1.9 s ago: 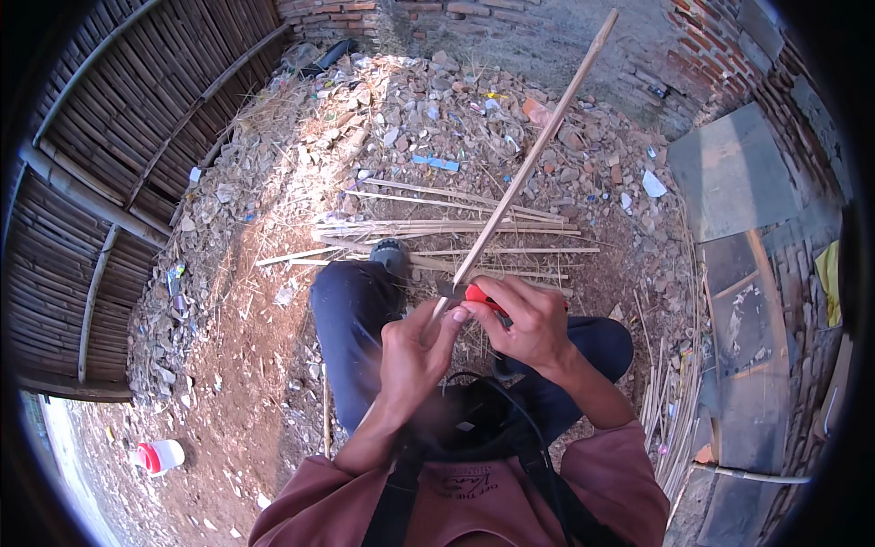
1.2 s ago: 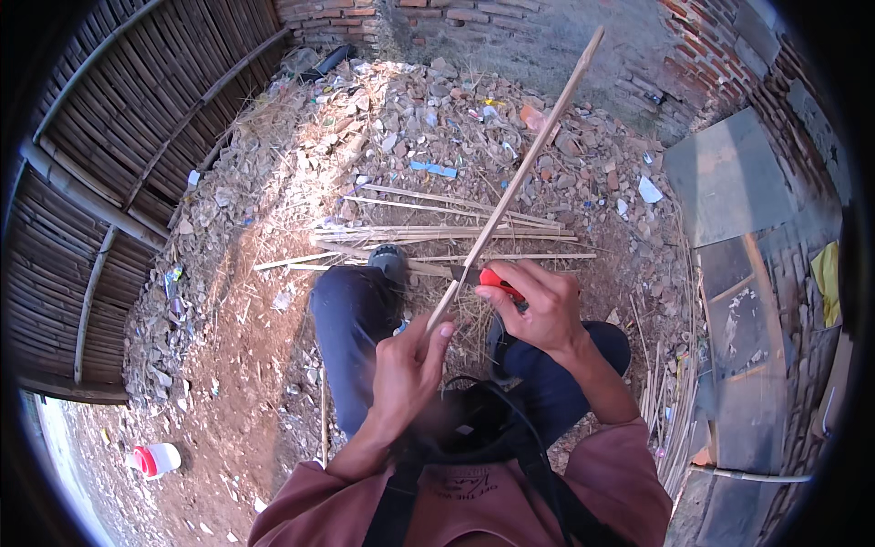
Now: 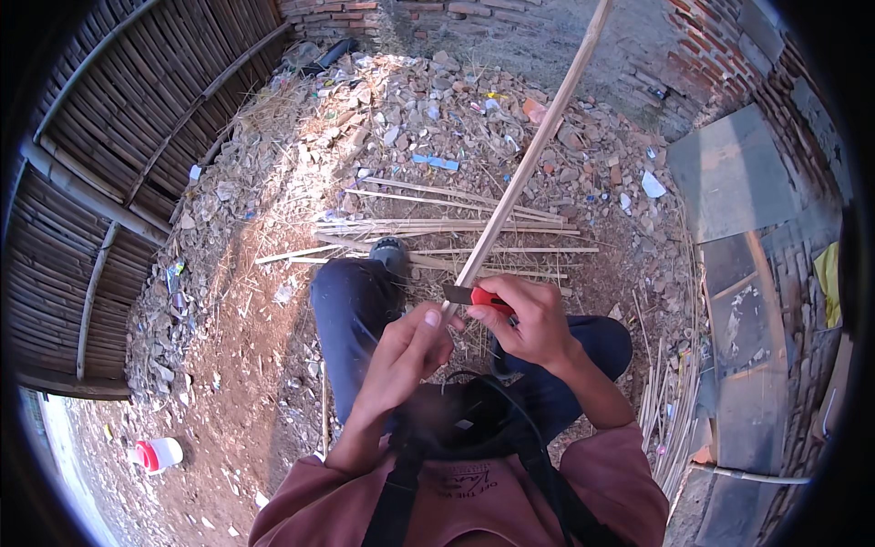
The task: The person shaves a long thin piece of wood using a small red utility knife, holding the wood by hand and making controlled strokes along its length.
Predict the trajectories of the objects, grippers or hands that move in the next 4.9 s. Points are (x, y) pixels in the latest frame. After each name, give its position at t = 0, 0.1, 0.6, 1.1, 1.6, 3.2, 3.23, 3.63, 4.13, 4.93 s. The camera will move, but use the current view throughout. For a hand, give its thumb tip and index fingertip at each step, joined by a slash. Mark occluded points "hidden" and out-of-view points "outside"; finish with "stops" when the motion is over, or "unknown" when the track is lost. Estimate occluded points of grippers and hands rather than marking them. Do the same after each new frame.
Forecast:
long thin bamboo strip: (521, 175) (522, 177) (523, 171) (521, 216) (489, 183) (517, 216) (516, 220) (518, 270) (503, 219) (486, 216)
red utility knife: (481, 298) (482, 298) (479, 291) (559, 205) (533, 229) (543, 224) (550, 212) (615, 150) (580, 181) (540, 244)
left hand: (432, 310)/(459, 324) (436, 311)/(462, 326) (440, 309)/(450, 329) (433, 340)/(439, 361) (420, 322)/(440, 329) (450, 351)/(451, 337) (449, 354)/(450, 340) (426, 397)/(427, 388) (420, 354)/(418, 349) (422, 334)/(414, 324)
right hand: (467, 313)/(478, 291) (468, 314)/(480, 291) (468, 305)/(480, 283) (544, 212)/(552, 200) (528, 232)/(527, 226) (531, 226)/(536, 215) (538, 217)/(543, 208) (612, 147)/(607, 151) (568, 166)/(550, 161) (544, 257)/(533, 220)

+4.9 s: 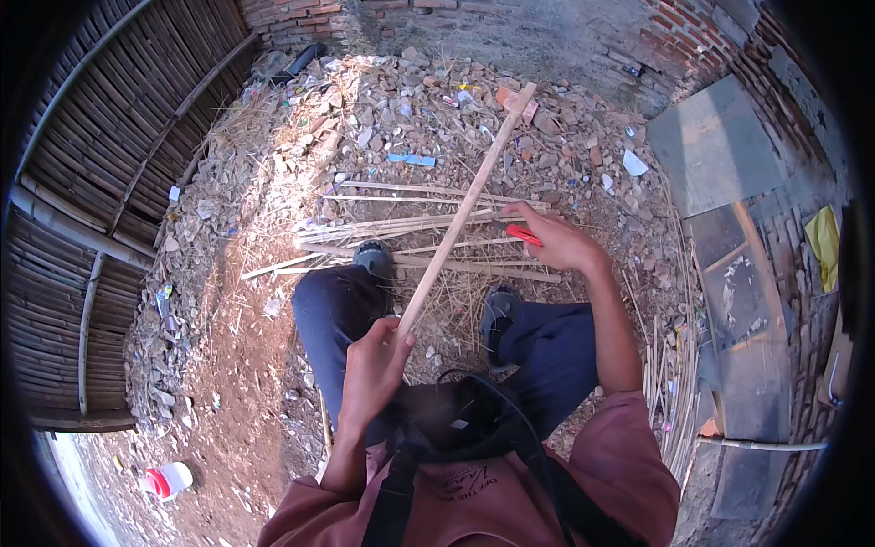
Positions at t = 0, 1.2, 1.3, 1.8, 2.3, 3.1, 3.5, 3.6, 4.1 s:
long thin bamboo strip: (465, 212) (486, 192) (491, 189) (532, 215) (473, 188) stops
red utility knife: (524, 235) (508, 212) (514, 209) (599, 189) (484, 244) (456, 290) (455, 288) stops
left hand: (410, 338)/(401, 328) (431, 316)/(428, 297) (437, 318)/(432, 297) (426, 374)/(422, 352) (407, 323)/(417, 336) (413, 319)/(426, 338) (413, 319)/(423, 340) stops
right hand: (529, 248)/(515, 211) (468, 234)/(489, 221) (467, 235)/(494, 220) (566, 167)/(592, 172) (476, 253)/(483, 240) (444, 309)/(447, 278) (443, 305)/(450, 274) (443, 303)/(449, 273) (445, 297)/(451, 266)

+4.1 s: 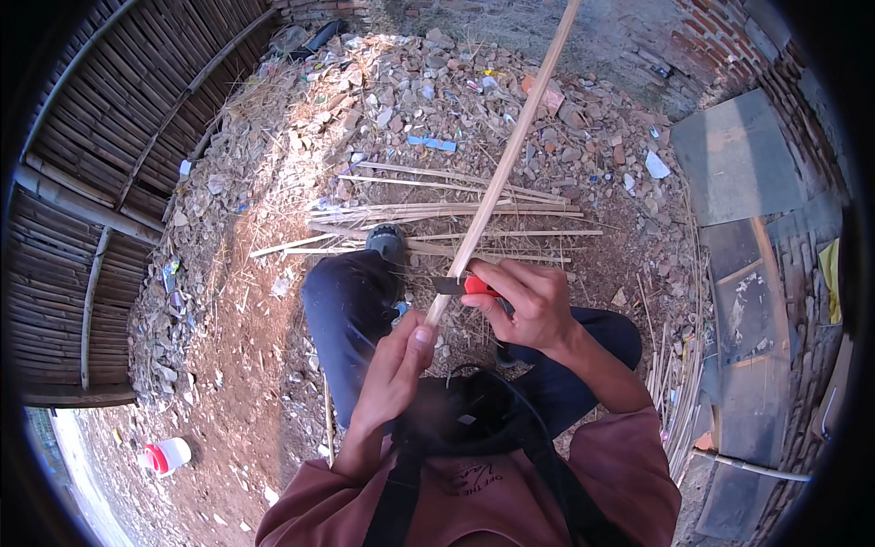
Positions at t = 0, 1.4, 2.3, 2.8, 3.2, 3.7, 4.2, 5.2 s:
long thin bamboo strip: (500, 178) (536, 213) (523, 194) (510, 178) (499, 171) (492, 172) (483, 170) (493, 166)
red utility knife: (476, 286) (609, 139) (543, 215) (499, 271) (466, 302) (461, 307) (465, 294) (494, 252)
left hand: (423, 325)/(433, 344) (413, 385)/(410, 402) (439, 342)/(427, 330) (459, 328)/(441, 309) (464, 329)/(442, 296) (462, 325)/(427, 296) (457, 310)/(424, 301) (440, 313)/(417, 318)
right hand: (462, 299)/(471, 268) (603, 141)/(598, 138) (507, 217)/(492, 209) (489, 282)/(493, 258) (456, 320)/(463, 293) (456, 323)/(457, 295) (458, 310)/(462, 282) (478, 271)/(490, 247)

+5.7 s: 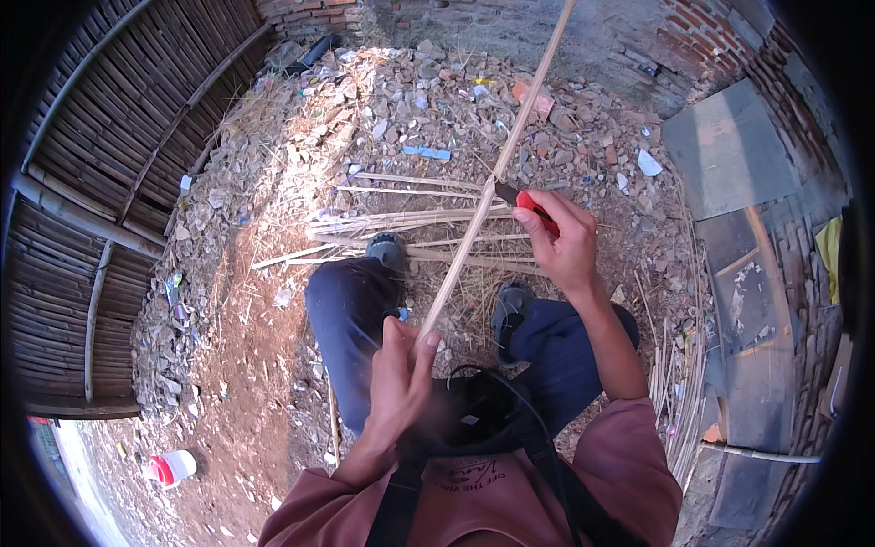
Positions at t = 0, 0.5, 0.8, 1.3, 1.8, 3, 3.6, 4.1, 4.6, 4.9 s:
long thin bamboo strip: (494, 182) (527, 171) (501, 171) (479, 174) (477, 175) (500, 203) (497, 191) (527, 182) (508, 156) (492, 154)
red utility knife: (526, 202) (570, 174) (511, 231) (454, 300) (454, 291) (557, 143) (532, 182) (569, 176) (550, 179) (481, 256)
left hand: (432, 333)/(415, 343) (438, 342)/(435, 339) (425, 325)/(434, 326) (447, 317)/(442, 302) (449, 307)/(438, 300) (438, 358)/(418, 370) (413, 339)/(409, 347) (457, 316)/(446, 305) (453, 296)/(450, 304) (453, 291)/(451, 294)
right hand: (523, 203)/(530, 187) (569, 179)/(559, 174) (505, 240)/(505, 227) (448, 314)/(451, 292) (453, 305)/(454, 282) (552, 146)/(555, 141) (516, 172)/(497, 171) (539, 167)/(526, 161) (538, 189)/(528, 182) (471, 267)/(479, 250)

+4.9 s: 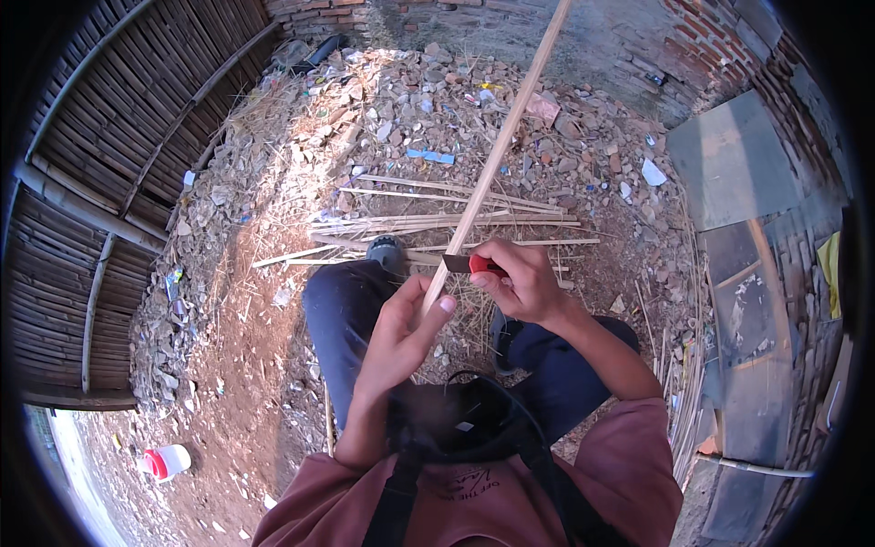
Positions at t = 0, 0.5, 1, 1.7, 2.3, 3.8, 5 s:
long thin bamboo strip: (494, 163) (488, 165) (486, 165) (471, 163) (469, 164) (491, 175) (443, 214)
red utility knife: (480, 265) (462, 287) (459, 289) (464, 274) (461, 285) (511, 204) hidden
left hand: (450, 299)/(448, 302) (462, 304)/(455, 293) (461, 304)/(454, 292) (454, 293)/(442, 294) (455, 299)/(441, 294) (448, 317)/(423, 333) (398, 356)/(382, 368)
right hand: (469, 276)/(478, 259) (452, 304)/(460, 280) (452, 303)/(459, 280) (458, 288)/(463, 266) (456, 295)/(460, 275) (501, 216)/(509, 203) (570, 212)/(577, 221)

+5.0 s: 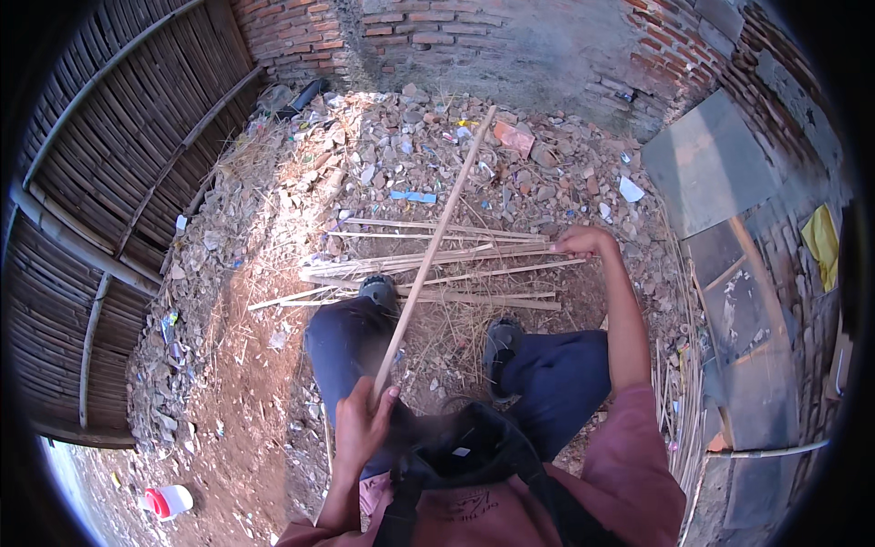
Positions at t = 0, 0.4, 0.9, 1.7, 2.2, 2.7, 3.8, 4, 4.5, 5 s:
long thin bamboo strip: (432, 250) (485, 206) (507, 203) (457, 187) (441, 185) (460, 186) (439, 191) (435, 190) (436, 193) (426, 191)
red utility knife: hidden (540, 198) (529, 222) (513, 223) (448, 299) (452, 293) (430, 315) (432, 303) (432, 313) (430, 316)
left hand: (396, 386)/(382, 399) (419, 345)/(427, 362) (427, 334)/(449, 354) (431, 331)/(434, 323) (415, 313)/(417, 317) (430, 324)/(424, 315) (441, 324)/(407, 306) (442, 318)/(416, 306) (446, 327)/(426, 307) (443, 327)/(420, 302)
right hand: (555, 239)/(562, 247) (526, 193)/(510, 192) (515, 201)/(503, 208) (497, 228)/(501, 208) (441, 312)/(443, 291) (444, 306)/(448, 283) (437, 329)/(428, 301) (436, 321)/(430, 289) (442, 324)/(430, 299) (438, 329)/(426, 302)

